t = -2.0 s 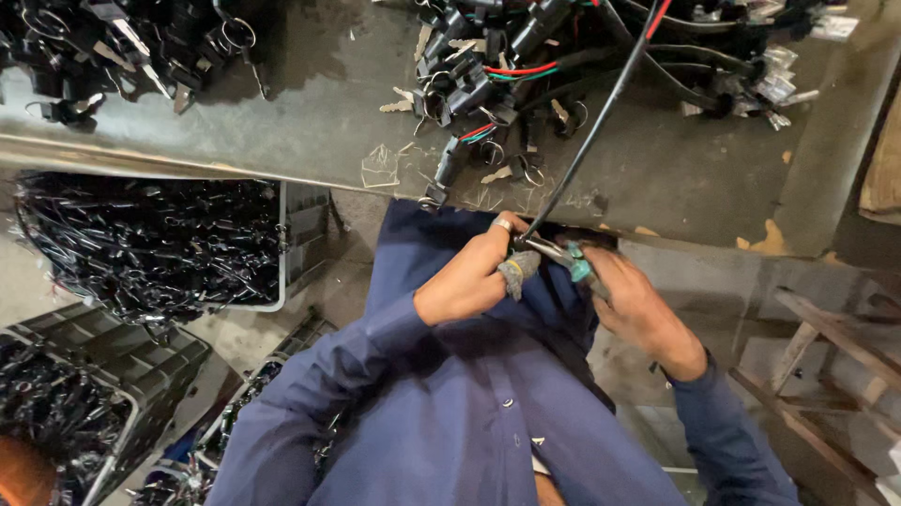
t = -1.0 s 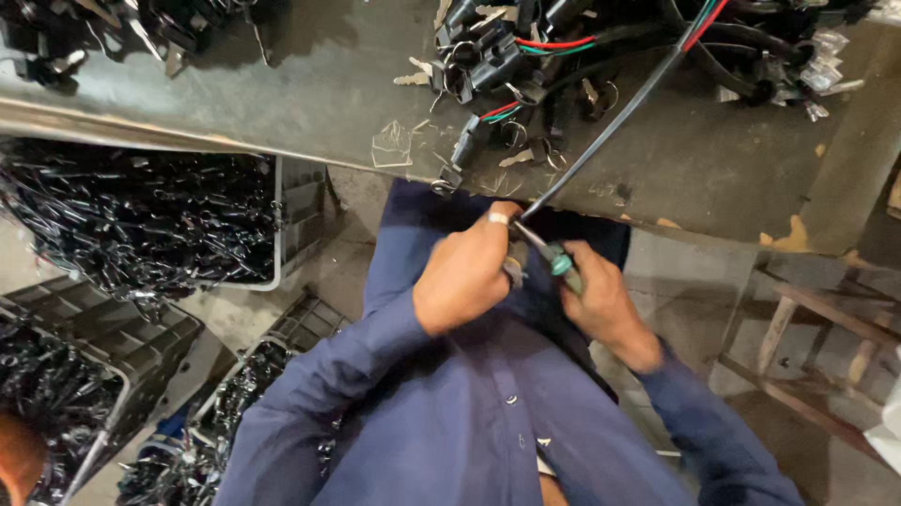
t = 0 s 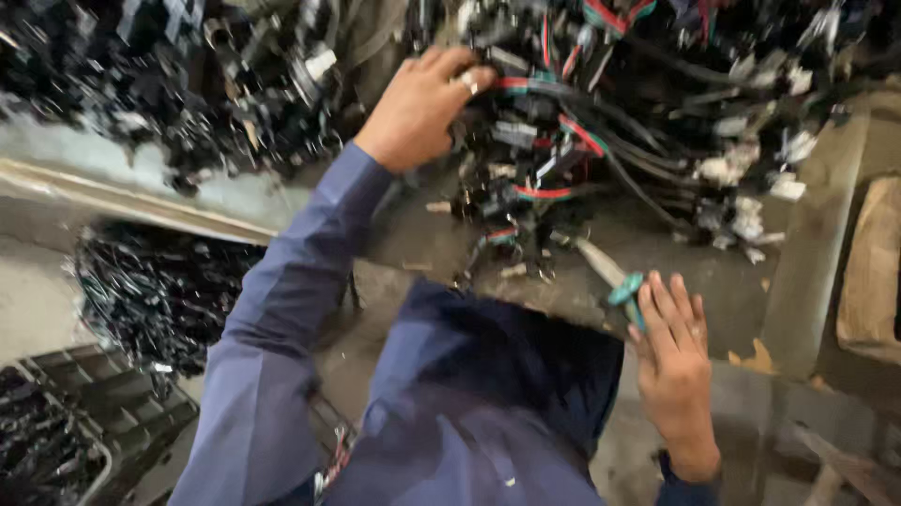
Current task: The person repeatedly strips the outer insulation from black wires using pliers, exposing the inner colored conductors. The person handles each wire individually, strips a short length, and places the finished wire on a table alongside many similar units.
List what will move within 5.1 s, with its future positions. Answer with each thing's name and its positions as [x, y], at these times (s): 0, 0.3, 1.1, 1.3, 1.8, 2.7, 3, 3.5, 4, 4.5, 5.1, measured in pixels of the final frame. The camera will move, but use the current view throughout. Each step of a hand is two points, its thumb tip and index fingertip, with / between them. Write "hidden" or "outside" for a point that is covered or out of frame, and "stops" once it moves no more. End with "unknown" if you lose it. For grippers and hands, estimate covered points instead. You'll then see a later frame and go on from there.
teal-handled needle-nose pliers: [624, 290] [671, 240] [671, 240] [671, 240] [671, 240] [671, 240] [671, 240] [671, 240] [671, 240] [671, 240] [679, 254]
black key switch with sleeved cable: [542, 87] [529, 30] [677, 379] [671, 359] [640, 317] [648, 369] [649, 357] [650, 333] [641, 305] [660, 327] [627, 315]
left hand: [446, 116]/[490, 73] [447, 106]/[453, 30] [586, 411]/[613, 389] [579, 391]/[588, 380] [582, 346]/[580, 337] [591, 369]/[603, 337] [587, 373]/[601, 336] [592, 357]/[595, 321] [575, 349]/[578, 316] [612, 353]/[618, 330] [583, 353]/[574, 329]
right hand: [634, 318]/[645, 278] [643, 309]/[651, 281] [848, 350]/[779, 355] outside/[853, 361] [609, 338]/[602, 325] [609, 363]/[622, 355] [600, 357]/[608, 344] [640, 349]/[643, 349] [582, 375]/[587, 335] [622, 362]/[609, 334] [675, 290]/[716, 280]

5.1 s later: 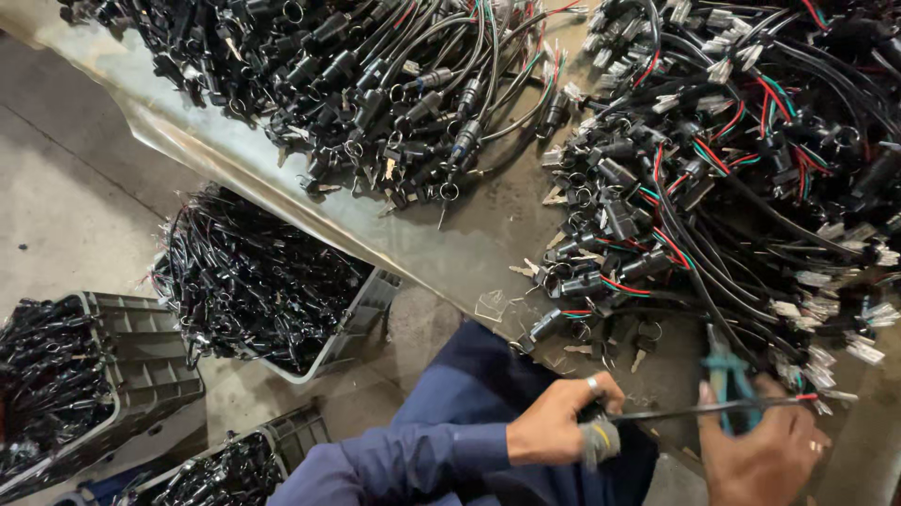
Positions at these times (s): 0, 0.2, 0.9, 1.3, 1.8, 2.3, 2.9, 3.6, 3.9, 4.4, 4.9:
teal-handled needle-nose pliers: [726, 371] [743, 459] [632, 472] [620, 455] [614, 460] [600, 466] [588, 463] [587, 470] [591, 471] [587, 468] [576, 463]
black key switch with sleeved cable: [669, 413] [659, 375] [664, 441] [651, 385] [644, 380] [636, 390] [633, 401] [646, 398] [639, 385] [623, 392] [622, 390]
left hand: [612, 436]/[610, 409] [607, 409]/[607, 391] [605, 435]/[619, 428] [578, 442]/[588, 405] [585, 433]/[583, 406] [558, 423]/[568, 398] [549, 428]/[578, 391] [559, 421]/[588, 381] [571, 425]/[591, 385] [555, 418]/[581, 381] [550, 421]/[574, 380]
right hand: [712, 405]/[758, 410] [698, 438]/[727, 434] [635, 459]/[637, 430] [619, 457]/[630, 426] [621, 479]/[618, 441] [593, 487]/[607, 459] [586, 481]/[600, 446] [580, 493]/[592, 457] outside/[609, 456] [580, 495]/[590, 454] [564, 490]/[575, 452]

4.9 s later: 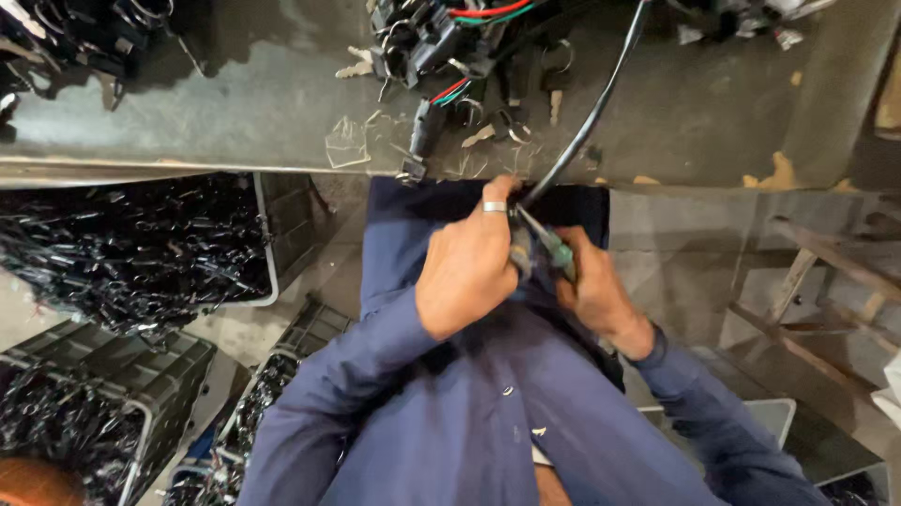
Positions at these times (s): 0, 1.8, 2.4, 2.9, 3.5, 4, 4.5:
teal-handled needle-nose pliers: [559, 252] [649, 171] [746, 20] stops
black key switch with sleeved cable: [569, 155] outside hidden hidden hidden hidden hidden
black key switch with sleeved cable: hidden hidden outside [716, 218] [649, 198] [642, 198] [640, 208]
left hand: [507, 239]/[509, 180] [116, 83]/[85, 16] outside [590, 264]/[604, 238] [558, 251]/[570, 231] [555, 235]/[563, 197] [535, 254]/[576, 204]
right hand: [561, 277]/[557, 237] [625, 176]/[653, 139] [709, 121]/[719, 101] outside outside [583, 221]/[592, 196] [571, 226]/[586, 169]

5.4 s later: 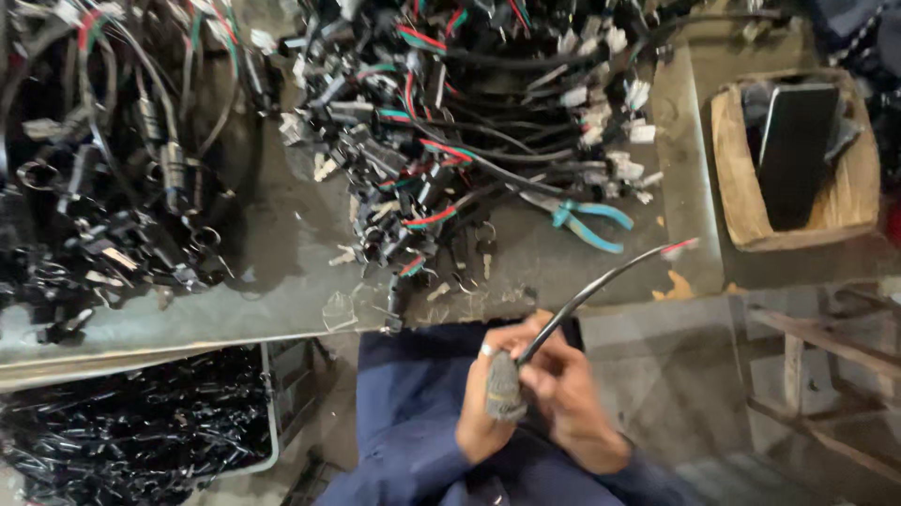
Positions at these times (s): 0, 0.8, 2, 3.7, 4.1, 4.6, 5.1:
teal-handled needle-nose pliers: [569, 215] [590, 352] [537, 353] [552, 265] [547, 257] [566, 246] [566, 246]
black key switch with sleeved cable: [552, 323] [476, 245] [510, 269] [154, 123] hidden hidden hidden
black key switch with sleeved cable: hidden hidden hidden hidden [449, 50] [587, 302] [623, 349]
left hand: [523, 361]/[528, 338] [449, 312]/[454, 301] [494, 351]/[487, 338] [209, 227]/[156, 175] [372, 95]/[431, 70] [536, 366]/[540, 346] [545, 391]/[558, 366]
right hand: [518, 373]/[515, 357] [571, 372]/[575, 334] [566, 374]/[542, 335] [560, 302]/[564, 263] [575, 276]/[573, 247] [750, 169]/[655, 141] [685, 293]/[693, 291]

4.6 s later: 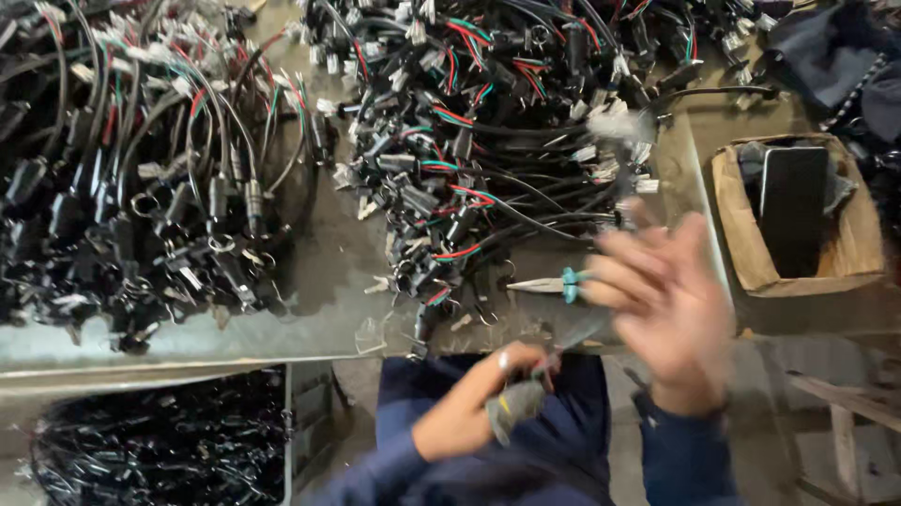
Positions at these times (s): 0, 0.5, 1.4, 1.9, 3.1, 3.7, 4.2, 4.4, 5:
teal-handled needle-nose pliers: [570, 285] [570, 285] [570, 285] [570, 285] [570, 285] [543, 379] [548, 378] [544, 389] [531, 389]
black key switch with sleeved cable: [584, 330] [616, 377] [569, 358] [536, 308] [530, 314] [540, 332] [512, 329] [517, 324] [503, 329]
left hand: [543, 397]/[547, 379] [553, 425]/[564, 399] [528, 394]/[527, 362] [521, 375]/[511, 347] [508, 364]/[510, 353] [516, 372]/[518, 338] [509, 404]/[507, 356] [508, 407]/[500, 368] [500, 396]/[495, 386]
right hand: [702, 216]/[625, 195] [664, 319]/[676, 322] [547, 386]/[549, 372] [548, 372]/[534, 360] [568, 343]/[583, 302] [564, 434]/[548, 377] [579, 411]/[548, 360] [577, 426]/[545, 374] [570, 417]/[540, 377]

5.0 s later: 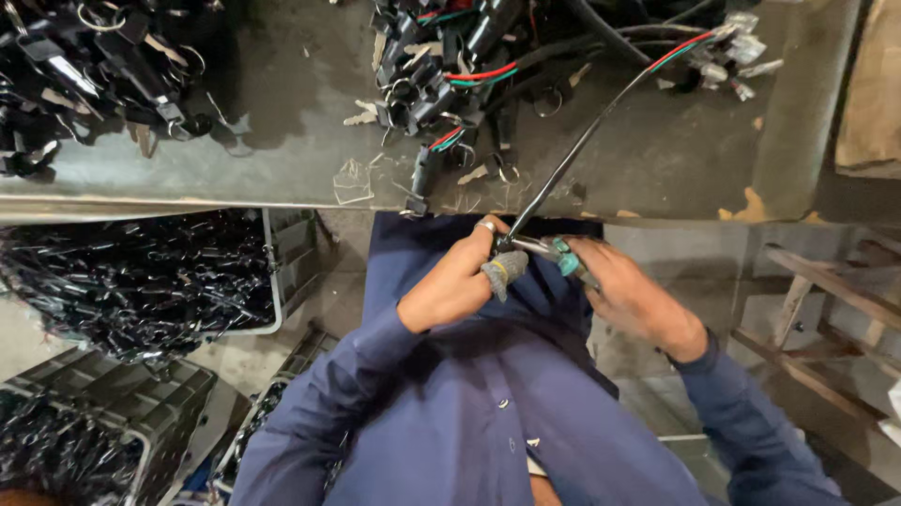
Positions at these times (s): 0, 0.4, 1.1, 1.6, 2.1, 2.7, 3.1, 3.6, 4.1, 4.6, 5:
teal-handled needle-nose pliers: [565, 257] [549, 267] [558, 290] [626, 163] [667, 100] [727, 84] stops
black key switch with sleeved cable: [552, 180] [554, 183] [575, 224] outside outside stops
black key switch with sleeved cable: hidden hidden hidden hidden outside outside outside [666, 261] [635, 272] [633, 201] [633, 230]
left hand: [521, 258]/[514, 244] [485, 253]/[482, 227] [518, 296]/[531, 262] [216, 105]/[131, 26] outside outside [548, 48]/outside [599, 297]/[606, 266] [557, 291]/[571, 266] [556, 267]/[561, 246] [554, 267]/[557, 230]
right hand: [590, 284]/[568, 237] [555, 282]/[555, 258] [534, 289]/[533, 258] [611, 212]/[637, 161] [672, 163]/[670, 123] [652, 105]/[640, 78] [648, 183]/[595, 139] outside/[845, 242] [892, 157]/[814, 178] [604, 232]/[610, 192] [571, 245]/[594, 208]

